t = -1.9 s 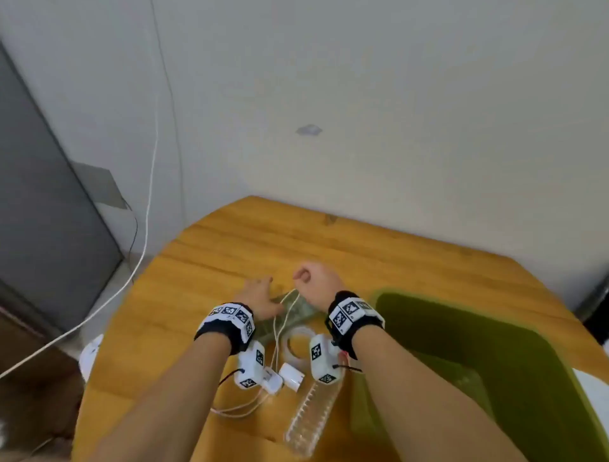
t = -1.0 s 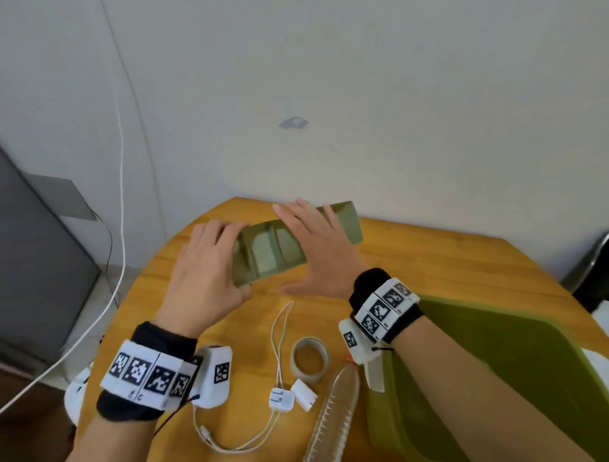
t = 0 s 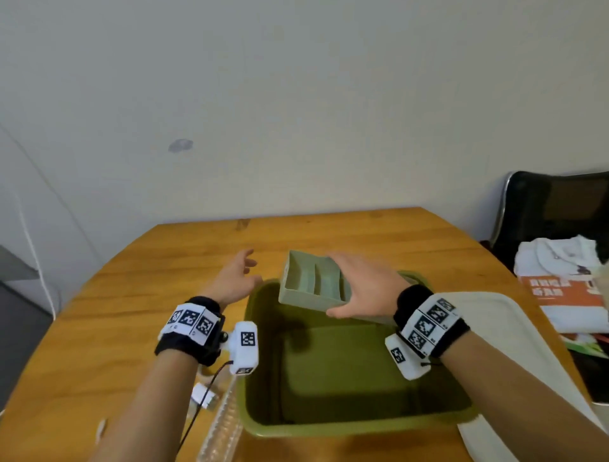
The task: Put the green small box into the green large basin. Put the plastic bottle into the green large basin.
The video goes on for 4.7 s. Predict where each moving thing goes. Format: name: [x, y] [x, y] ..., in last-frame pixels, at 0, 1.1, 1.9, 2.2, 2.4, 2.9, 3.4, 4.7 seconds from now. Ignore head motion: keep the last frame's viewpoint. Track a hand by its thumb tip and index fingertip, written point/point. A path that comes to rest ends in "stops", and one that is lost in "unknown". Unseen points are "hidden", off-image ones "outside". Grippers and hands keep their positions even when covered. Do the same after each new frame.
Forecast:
small green divided box: [331, 285] [331, 332] [323, 337] stops
clear plastic bottle with red cap: [223, 427] [223, 427] [223, 427] [223, 427] [223, 417] [162, 409] [183, 308] [317, 382]
left hand: [262, 279]/[253, 250] [263, 284]/[267, 283] [143, 363]/[149, 364] [178, 410]/[182, 399] [178, 408]/[185, 401] [170, 388]/[174, 389] [166, 295]/[191, 311] [264, 289]/[268, 282]
right hand: [325, 313]/[325, 254] [304, 355]/[308, 323] unknown

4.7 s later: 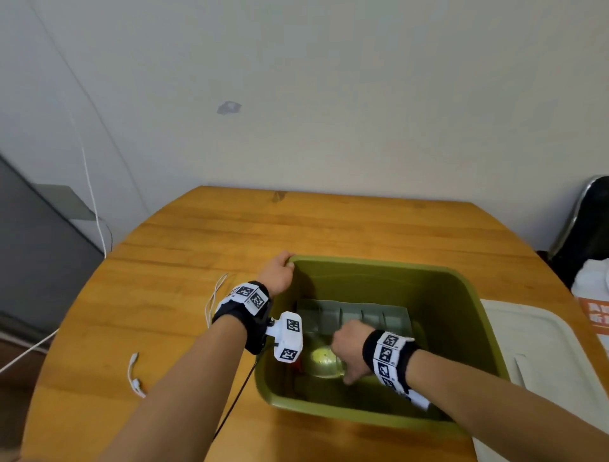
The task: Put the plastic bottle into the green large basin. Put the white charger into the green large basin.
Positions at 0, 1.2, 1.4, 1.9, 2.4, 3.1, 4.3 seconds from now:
pair of white chargers: [198, 355] [198, 355] [198, 355] [198, 355] [197, 358] [211, 265] [297, 389]
left hand: [291, 262]/[296, 256] [250, 267]/[261, 272] [201, 277]/[211, 281] [185, 369]/[195, 341] [198, 370]/[196, 359] [206, 257]/[206, 255] [289, 266]/[293, 255]
right hand: [346, 377]/[355, 355] [283, 262]/[309, 270] [224, 264]/[240, 263] [203, 354]/[203, 337] [212, 356]/[211, 349] [191, 270]/[205, 257] [303, 385]/[294, 381]

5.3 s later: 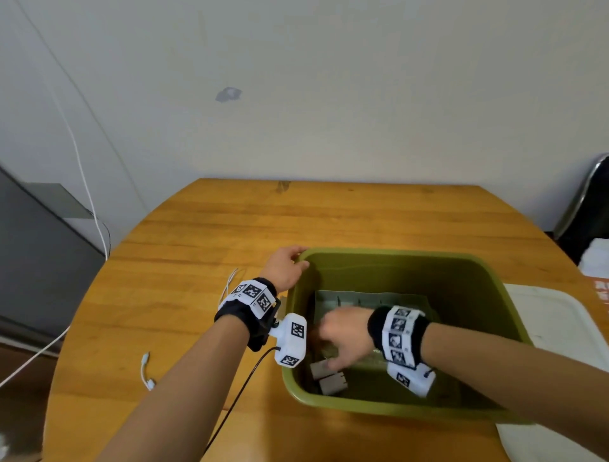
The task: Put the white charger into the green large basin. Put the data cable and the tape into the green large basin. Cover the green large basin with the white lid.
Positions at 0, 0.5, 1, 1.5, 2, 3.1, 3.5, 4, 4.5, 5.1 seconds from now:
white data cable: [228, 286] [228, 286] [228, 286] [219, 282] [342, 200] [370, 319] [366, 329] [368, 349] [365, 343] [365, 343]
roll of clear tape: [253, 314] [253, 314] [246, 316] [234, 276] [371, 245] [441, 376] [430, 368] [436, 366] stops
left hand: [306, 260]/[308, 248] [216, 280]/[219, 273] [212, 320]/[216, 316] [212, 278]/[224, 283] [342, 190]/[361, 182] [382, 321]/[393, 327] [369, 331]/[375, 333] [379, 345]/[384, 347] [381, 315]/[379, 315] [509, 264]/[480, 268]
right hand: [325, 362]/[331, 351] [234, 247]/[241, 245] [240, 328]/[247, 300] [217, 293]/[231, 259] [358, 267]/[366, 223] [439, 383]/[444, 355] [439, 368]/[436, 342] [408, 334]/[425, 320] [410, 324]/[415, 321] [566, 271]/[571, 283]

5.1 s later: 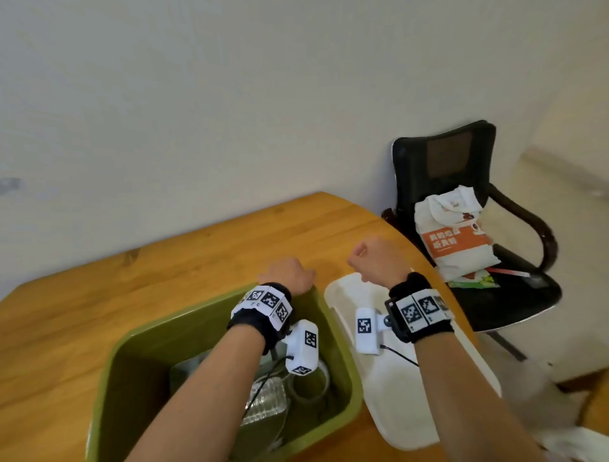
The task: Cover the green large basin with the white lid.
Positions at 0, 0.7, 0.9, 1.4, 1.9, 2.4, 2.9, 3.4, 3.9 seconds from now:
white plastic lid: [400, 362] [408, 347] [410, 328] [256, 289] [143, 428] [181, 425] [190, 418] [196, 411] [196, 413]
left hand: [313, 270]/[300, 279] [308, 273]/[298, 275] [304, 274]/[310, 273] [129, 235]/[156, 232] [33, 385]/[59, 376] [96, 416]/[95, 384] [103, 418]/[98, 433] [109, 415]/[100, 424] [103, 418]/[96, 427]
right hand: [351, 259]/[358, 267] [386, 316]/[396, 324] [389, 302]/[402, 302] [283, 246]/[287, 227] [182, 371]/[163, 359] [219, 379]/[202, 366] [227, 372]/[211, 365] [298, 311]/[307, 284] [315, 325]/[331, 309]

